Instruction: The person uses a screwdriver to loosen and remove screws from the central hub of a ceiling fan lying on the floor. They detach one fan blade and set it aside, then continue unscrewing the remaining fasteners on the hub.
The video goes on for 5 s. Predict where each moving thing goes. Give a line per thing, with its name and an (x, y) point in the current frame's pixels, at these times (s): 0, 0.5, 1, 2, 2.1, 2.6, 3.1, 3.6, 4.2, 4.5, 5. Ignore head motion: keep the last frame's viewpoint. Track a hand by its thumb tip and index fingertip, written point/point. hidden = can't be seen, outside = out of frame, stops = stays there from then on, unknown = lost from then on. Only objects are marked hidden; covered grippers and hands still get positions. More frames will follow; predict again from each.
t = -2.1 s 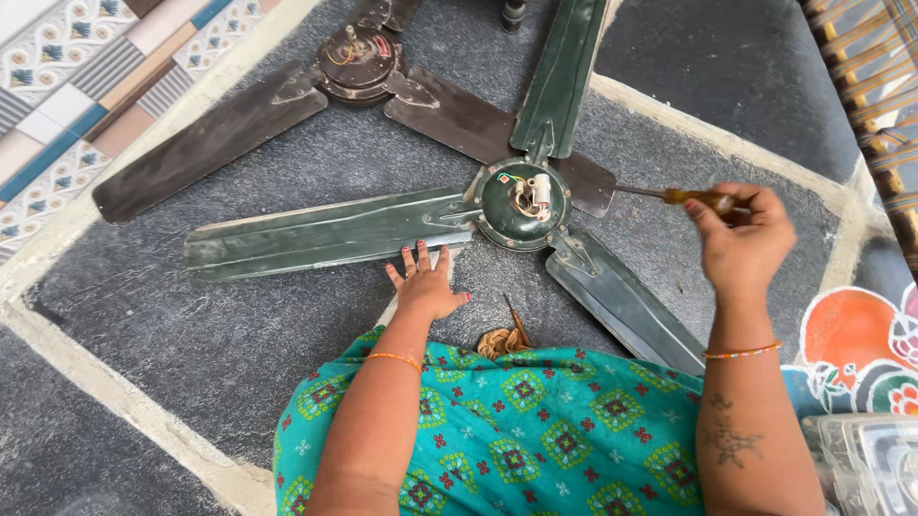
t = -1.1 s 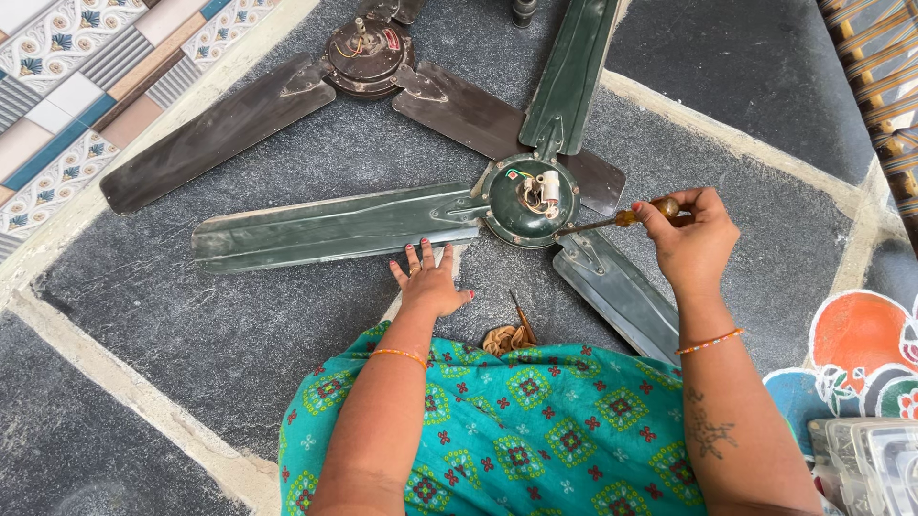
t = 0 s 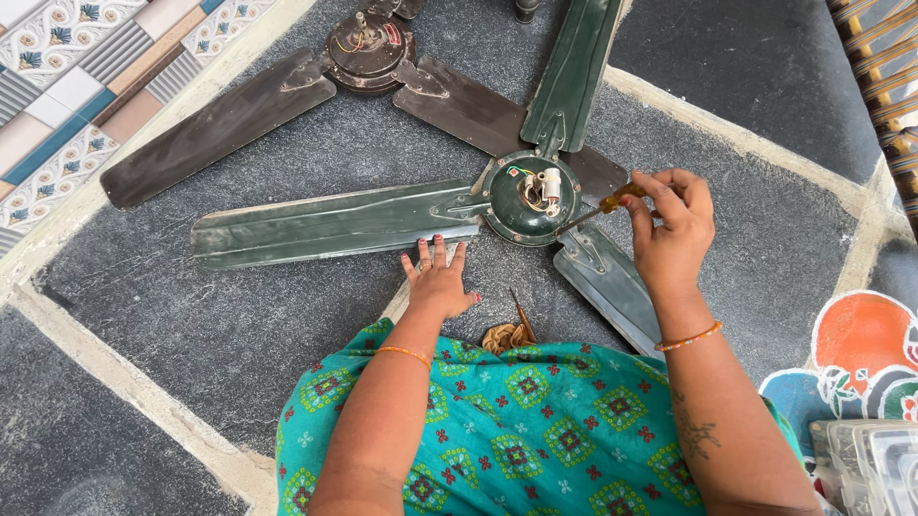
right hand: (626, 197)/(636, 175) (603, 208)/(621, 183) (608, 201)/(631, 189) (598, 210)/(616, 195) (599, 210)/(618, 194) (607, 208)/(645, 172) (615, 196)/(634, 170) (628, 193)/(639, 178) (631, 192)/(639, 182) (627, 198)/(634, 180) (603, 203)/(622, 176)

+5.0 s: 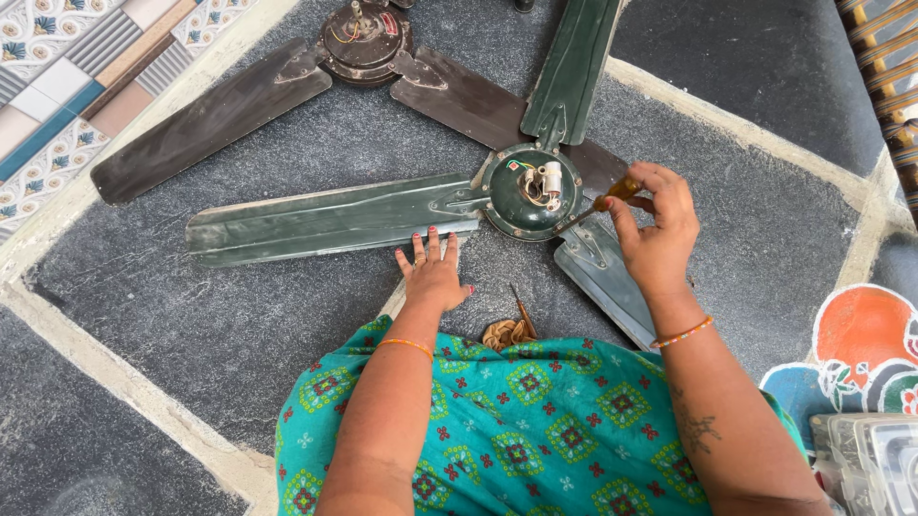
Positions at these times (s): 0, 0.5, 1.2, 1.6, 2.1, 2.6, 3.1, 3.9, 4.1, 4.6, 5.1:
screwdriver with amber handle: (601, 204) (621, 201) (620, 203) (616, 203) (615, 203) (615, 203) (606, 202) (608, 201) (609, 200) (592, 215) (715, 173)
right hand: (610, 199)/(631, 171) (614, 197)/(624, 186) (613, 198)/(623, 192) (605, 200)/(618, 194) (604, 200)/(619, 194) (604, 203)/(651, 167) (604, 194)/(653, 155) (615, 189)/(642, 151) (622, 188)/(657, 154) (611, 201)/(605, 189) (784, 191)/(795, 191)

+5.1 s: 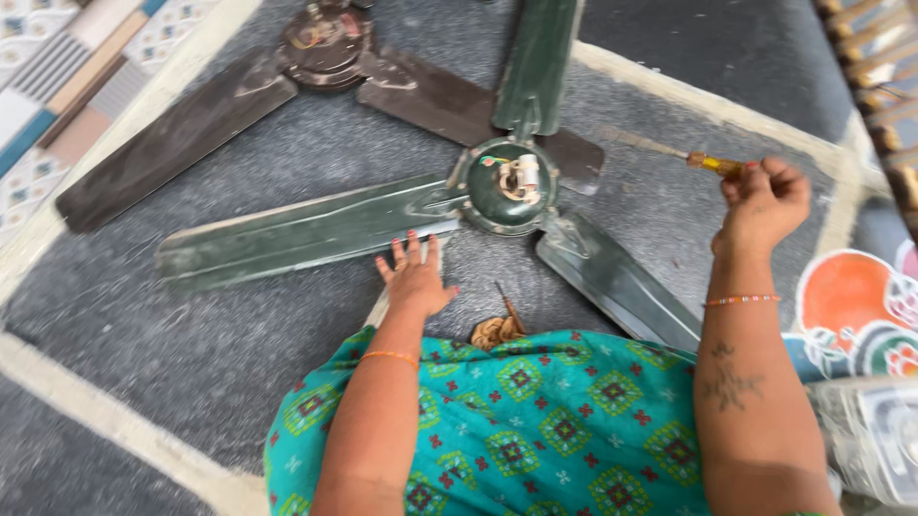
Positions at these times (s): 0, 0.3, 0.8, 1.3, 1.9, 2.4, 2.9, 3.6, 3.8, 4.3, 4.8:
screwdriver with amber handle: (686, 156) (668, 208) (638, 219) stops
left hand: (458, 293)/(430, 236) (457, 294)/(428, 238) (461, 287)/(433, 233) (479, 274)/(449, 221) (483, 277)/(454, 223) (484, 275)/(454, 221) (485, 276)/(455, 220) (471, 281)/(442, 226) (456, 281)/(428, 226) stops
right hand: (753, 170)/(764, 170) (694, 232)/(706, 227) (562, 247)/(572, 232) (501, 276)/(538, 236) (513, 293)/(504, 271) (518, 292)/(511, 288) (522, 302)/(520, 292) (666, 226)/(678, 223) (701, 248)/(710, 243) (694, 252)/(693, 243) (638, 245)/(664, 232)

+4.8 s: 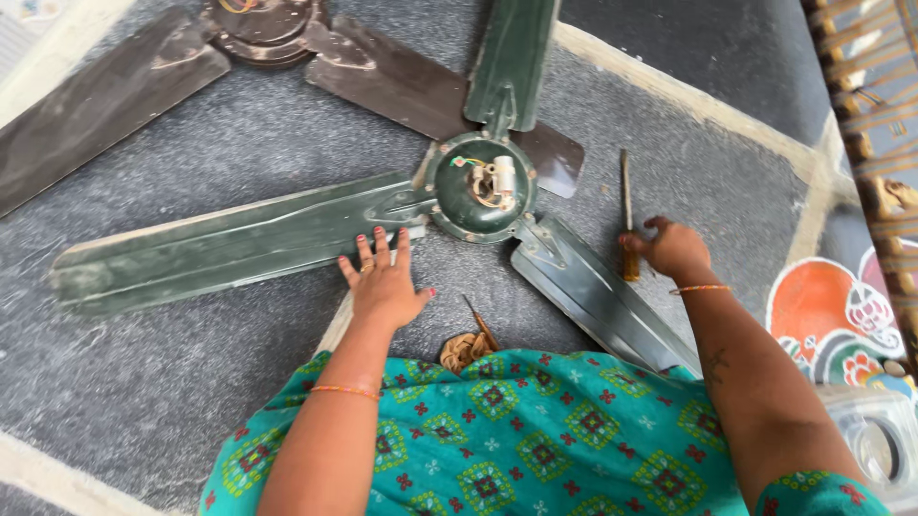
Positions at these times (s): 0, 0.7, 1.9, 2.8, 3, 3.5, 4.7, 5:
screwdriver with amber handle: (628, 224) (630, 215) (637, 202) (631, 207) (622, 206) (609, 207) (618, 171) (620, 174)
right hand: (624, 243)/(649, 228) (653, 211)/(651, 207) (665, 182)/(680, 178) (656, 182)/(681, 164) (645, 182)/(672, 164) (629, 185)/(653, 165) (639, 141)/(669, 110) (630, 149)/(672, 110)

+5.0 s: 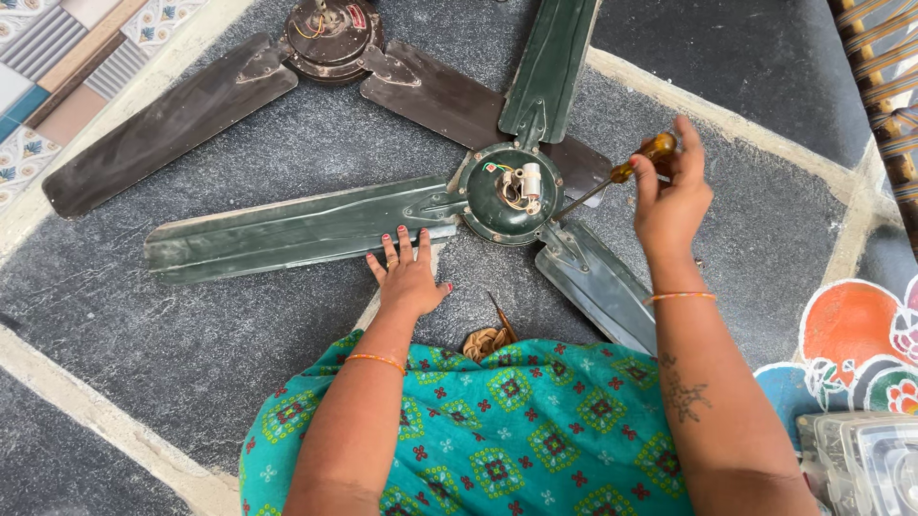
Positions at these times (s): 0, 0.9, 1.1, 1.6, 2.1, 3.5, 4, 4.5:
screwdriver with amber handle: (618, 173) (611, 185) (611, 185) (609, 183) (610, 182) (606, 183) stops
right hand: (635, 158)/(673, 123) (631, 162)/(658, 145) (631, 163)/(659, 144) (630, 165)/(648, 152) (630, 171)/(647, 148) (637, 167)/(643, 155) (624, 167)/(640, 158) (630, 170)/(635, 161)

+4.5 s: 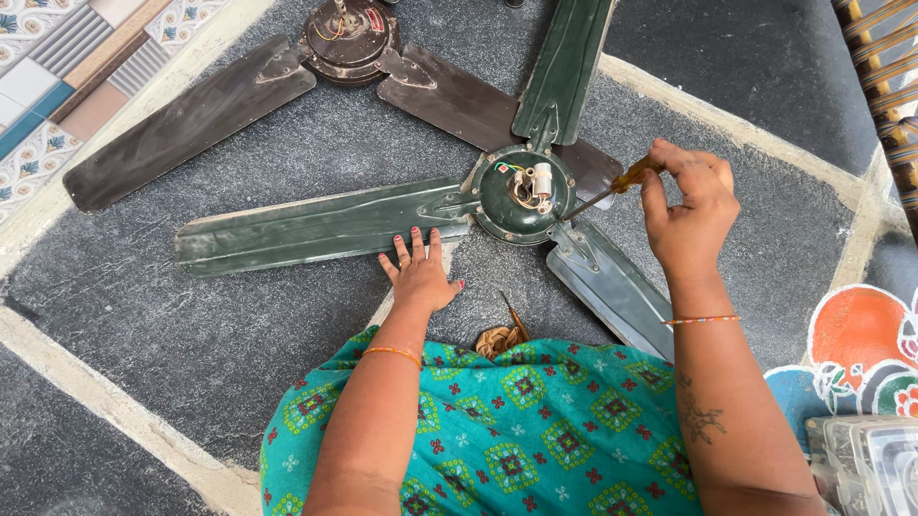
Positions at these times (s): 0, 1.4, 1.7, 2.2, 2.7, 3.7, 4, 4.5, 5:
right hand: (646, 172)/(652, 164) (640, 172)/(662, 170) (653, 171)/(668, 165) (656, 166)/(662, 167) (649, 168)/(662, 168) (649, 164)/(665, 166) (663, 165)/(666, 163) (665, 167)/(671, 162) (677, 176)/(672, 163)

